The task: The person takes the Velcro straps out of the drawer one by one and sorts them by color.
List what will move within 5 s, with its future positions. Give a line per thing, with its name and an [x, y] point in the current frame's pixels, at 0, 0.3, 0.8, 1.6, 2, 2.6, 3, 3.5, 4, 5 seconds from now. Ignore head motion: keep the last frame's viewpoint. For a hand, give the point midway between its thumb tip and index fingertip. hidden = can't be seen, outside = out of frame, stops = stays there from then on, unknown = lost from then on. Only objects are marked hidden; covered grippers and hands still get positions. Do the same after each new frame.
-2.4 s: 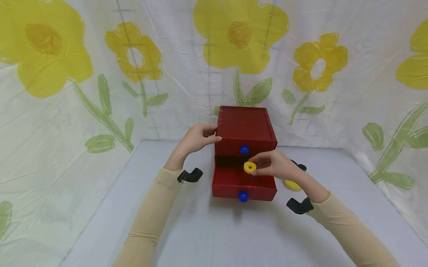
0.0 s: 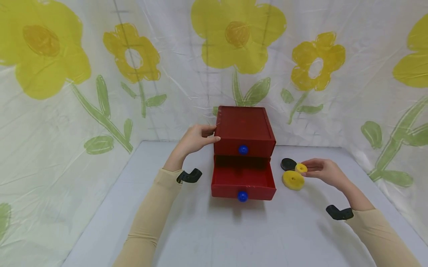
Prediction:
small yellow Velcro roll: [301, 168] [304, 169] [307, 172] [308, 177] stops
right hand: [300, 169] [303, 170] [305, 173] [306, 179] [305, 181] [306, 180] [309, 177] [305, 173] [294, 171] [271, 177]

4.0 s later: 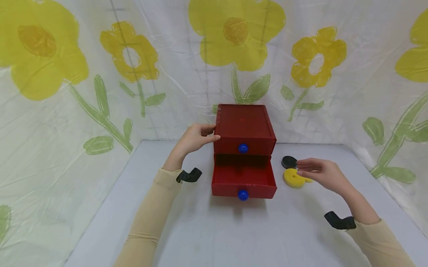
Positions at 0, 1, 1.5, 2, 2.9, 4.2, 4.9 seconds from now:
red middle drawer with blue knob: [244, 183] [244, 183] [244, 183] [244, 183] [244, 184] [242, 169] [242, 163]
right hand: [295, 169] [272, 176] [254, 190] [247, 199] [241, 203] [239, 183] [238, 173]

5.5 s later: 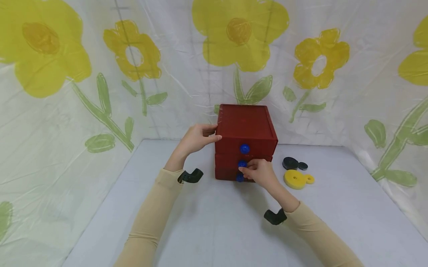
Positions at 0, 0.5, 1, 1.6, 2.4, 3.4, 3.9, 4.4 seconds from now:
red bottom drawer with blue knob: [239, 175] [239, 175] [239, 175] [239, 175] [240, 174] [241, 177] [242, 180] [242, 185]
right hand: [239, 170] [240, 170] [242, 176] [238, 184] [237, 184] [237, 189] [238, 194] [237, 199]

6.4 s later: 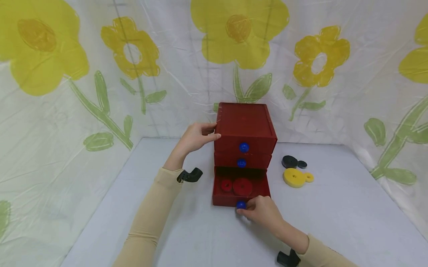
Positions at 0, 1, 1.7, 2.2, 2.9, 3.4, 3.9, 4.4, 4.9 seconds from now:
right hand: [238, 212] [245, 202] [244, 182] [240, 183] [237, 186] [237, 187] [238, 187] [238, 186] [242, 182]

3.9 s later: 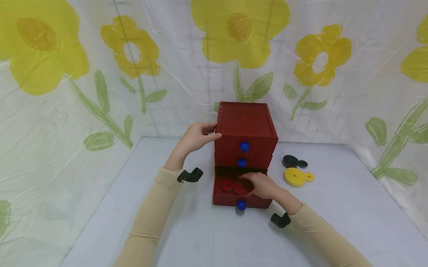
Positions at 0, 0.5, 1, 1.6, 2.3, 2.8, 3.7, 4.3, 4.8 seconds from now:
large red Velcro roll: [243, 187] [243, 185] [247, 181] [256, 180] [269, 178] [281, 178] [296, 186] [299, 193] [300, 195]
right hand: [238, 187] [238, 186] [243, 182] [252, 180] [267, 179] [278, 178] [294, 185] [296, 192] [296, 194]

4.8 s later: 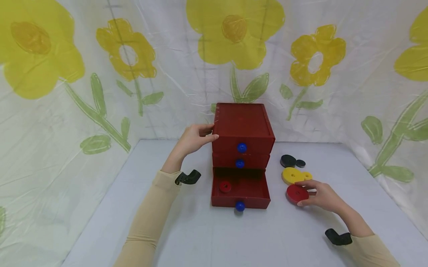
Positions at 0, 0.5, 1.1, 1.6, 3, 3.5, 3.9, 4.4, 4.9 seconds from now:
right hand: [294, 194] [295, 194] [297, 194] [294, 183] [235, 184] [224, 185] [222, 186] [221, 188] [227, 188]

